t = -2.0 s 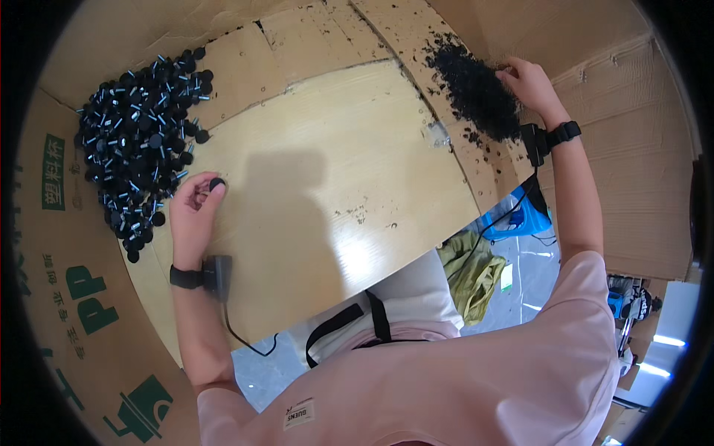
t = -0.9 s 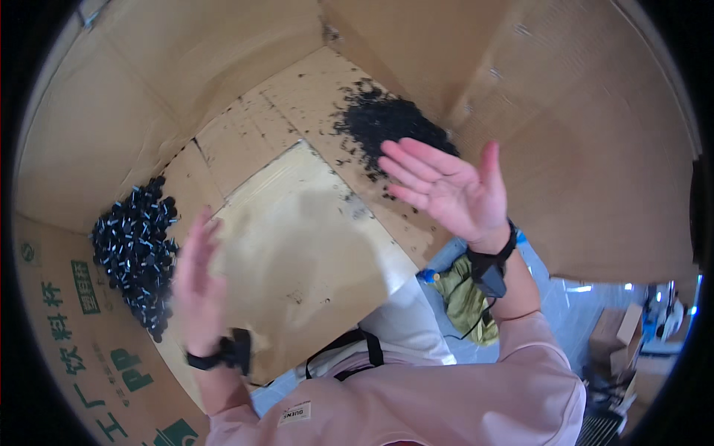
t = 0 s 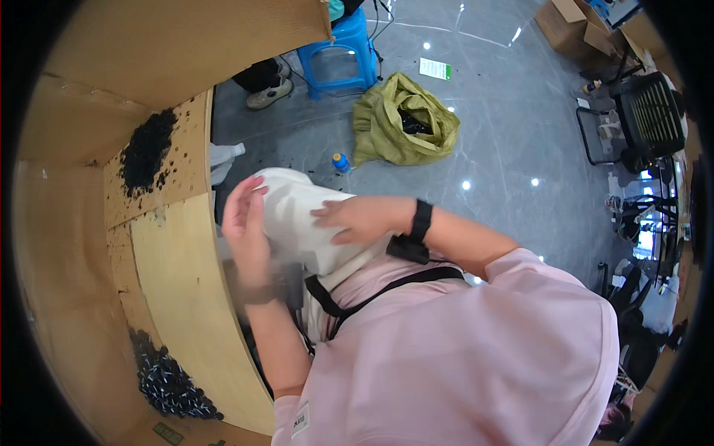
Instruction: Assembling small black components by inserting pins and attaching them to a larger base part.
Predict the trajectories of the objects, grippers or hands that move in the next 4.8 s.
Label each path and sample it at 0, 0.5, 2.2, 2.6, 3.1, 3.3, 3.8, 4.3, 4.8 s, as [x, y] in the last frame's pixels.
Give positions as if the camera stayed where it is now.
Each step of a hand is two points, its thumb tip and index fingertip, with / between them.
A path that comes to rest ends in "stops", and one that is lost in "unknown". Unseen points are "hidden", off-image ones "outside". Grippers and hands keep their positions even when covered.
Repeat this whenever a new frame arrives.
olive-green woven sack: [404, 123] [404, 123] [404, 123] [404, 123] [404, 123] [404, 127] [397, 104] [376, 107] [385, 101]
left hand: [255, 195]/[254, 177] [313, 240]/[312, 223] [346, 187]/[345, 175] [422, 237]/[437, 202] [366, 141]/[372, 122] [389, 140]/[410, 130] [381, 103]/[375, 98] [365, 77]/[359, 72] [282, 42]/[284, 40]
right hand: [339, 239]/[308, 217] [432, 190]/[428, 186] [505, 212]/[503, 206] [468, 171]/[467, 164] [411, 141]/[408, 140] [416, 131]/[414, 126] [421, 108]/[425, 111] [374, 149]/[363, 150] [412, 124]/[409, 126]

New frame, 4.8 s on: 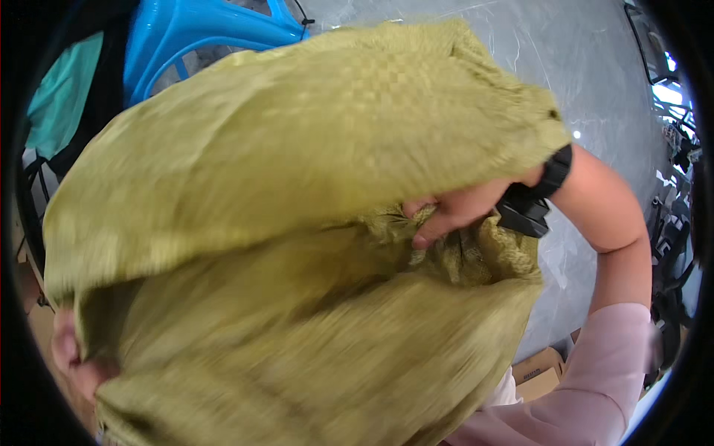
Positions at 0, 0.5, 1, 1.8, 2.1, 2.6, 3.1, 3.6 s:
olive-green woven sack: [301, 229] [257, 203] [387, 196] [373, 131] [353, 130] [394, 91] [391, 121] [394, 141]
left hand: [80, 346]/[73, 324] [231, 414]/[213, 408] [384, 395]/[351, 364] [329, 159]/[313, 145] [347, 147]/[324, 118] [395, 153]/[368, 124] [365, 220]/[360, 215] [395, 225]/[388, 192]
right hand: [399, 228]/[393, 198] [438, 100]/[427, 85] [388, 172]/[381, 160] [454, 192]/[444, 174] [432, 159]/[426, 138] unknown

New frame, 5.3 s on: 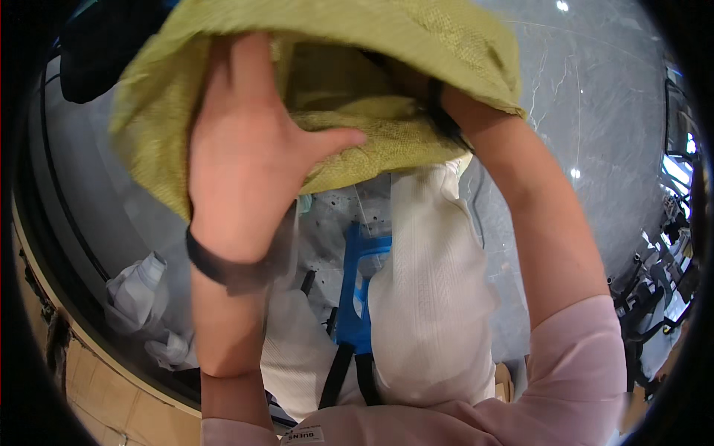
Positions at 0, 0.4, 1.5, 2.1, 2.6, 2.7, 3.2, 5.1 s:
olive-green woven sack: [329, 84] [347, 100] [415, 82] [435, 102] [427, 107] [431, 106] [430, 107] [495, 108]
left hand: [339, 130]/[280, 31] [362, 174]/[343, 157] [441, 139]/[445, 122] [462, 194]/[463, 178] [446, 194]/[442, 177] [455, 191]/[449, 180] [458, 200]/[457, 184] [468, 190]/[440, 71]

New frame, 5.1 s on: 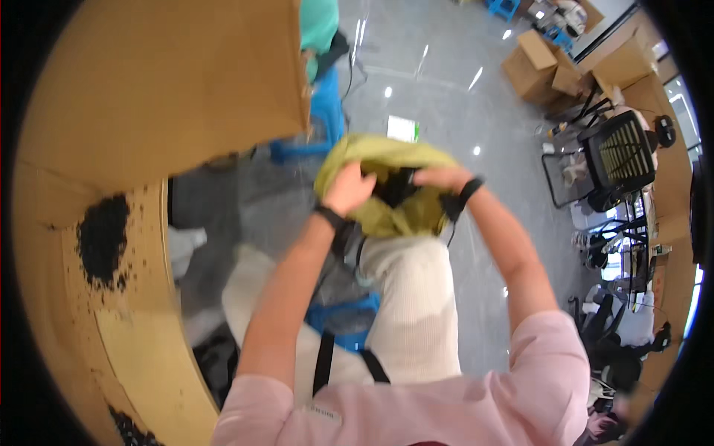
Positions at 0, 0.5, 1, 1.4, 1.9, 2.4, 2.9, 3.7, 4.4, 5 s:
olive-green woven sack: [388, 185] [335, 260] stops
black rubber sheet with embedded bolts: [402, 182] [406, 183] [416, 216] [397, 352] outside [136, 390] [153, 387] [150, 389] [158, 425] [158, 425]
left hand: [374, 179]/[366, 158] [350, 247]/[344, 221] [304, 363]/[259, 328] [261, 433]/[204, 412] outside/[152, 413] [155, 439]/[154, 426] [167, 441]/[171, 436] [175, 435]/[167, 434] outside outside
right hand: [414, 181]/[404, 159] [436, 180]/[424, 151] [470, 225]/[442, 194] [483, 437]/[428, 437] unknown

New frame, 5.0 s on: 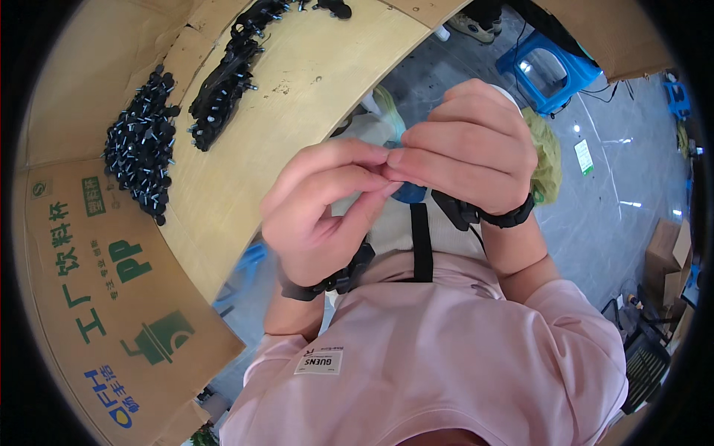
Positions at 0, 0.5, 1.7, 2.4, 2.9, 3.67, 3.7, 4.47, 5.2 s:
left hand: [389, 180]/[381, 173] [402, 184]/[384, 186] [407, 198]/[427, 168] [400, 192]/[424, 162] [379, 183]/[399, 151] [298, 238]/[287, 249] [297, 237]/[283, 251] [322, 193]/[320, 161] [348, 174]/[352, 159]
right hand: [411, 171]/[407, 152] [405, 192]/[421, 153] [350, 166]/[293, 82] [363, 192]/[307, 162] [347, 192]/[287, 185] [320, 153]/[255, 178] [322, 155]/[256, 181] [367, 160]/[339, 156] [373, 161]/[344, 155]

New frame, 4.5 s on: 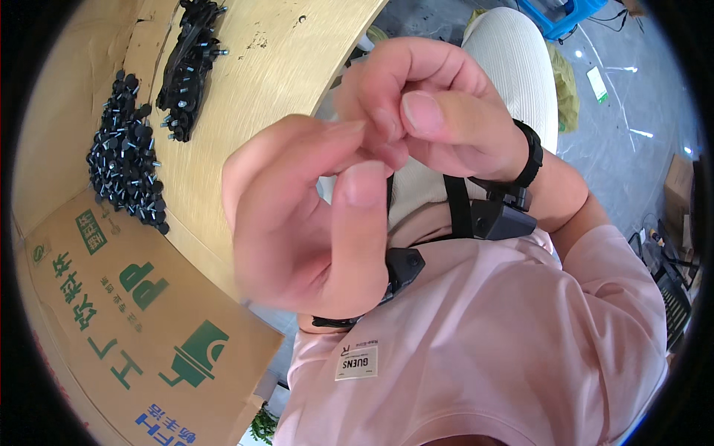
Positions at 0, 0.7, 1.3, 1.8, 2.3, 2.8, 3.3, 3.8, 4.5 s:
left hand: [350, 172]/[336, 121] [387, 133]/[391, 108] [378, 133]/[389, 115] [368, 143]/[378, 134] [364, 156]/[372, 150] [368, 150]/[370, 142] [379, 150]/[374, 137] [329, 131]/[378, 106] [388, 147]/[383, 114]
right hand: [418, 107]/[368, 107] [425, 107]/[372, 104] [425, 123]/[383, 116] [401, 133]/[384, 126] [389, 145]/[379, 136] [402, 125]/[377, 123] [425, 102]/[394, 130] [392, 70]/[379, 104] [414, 78]/[389, 81]

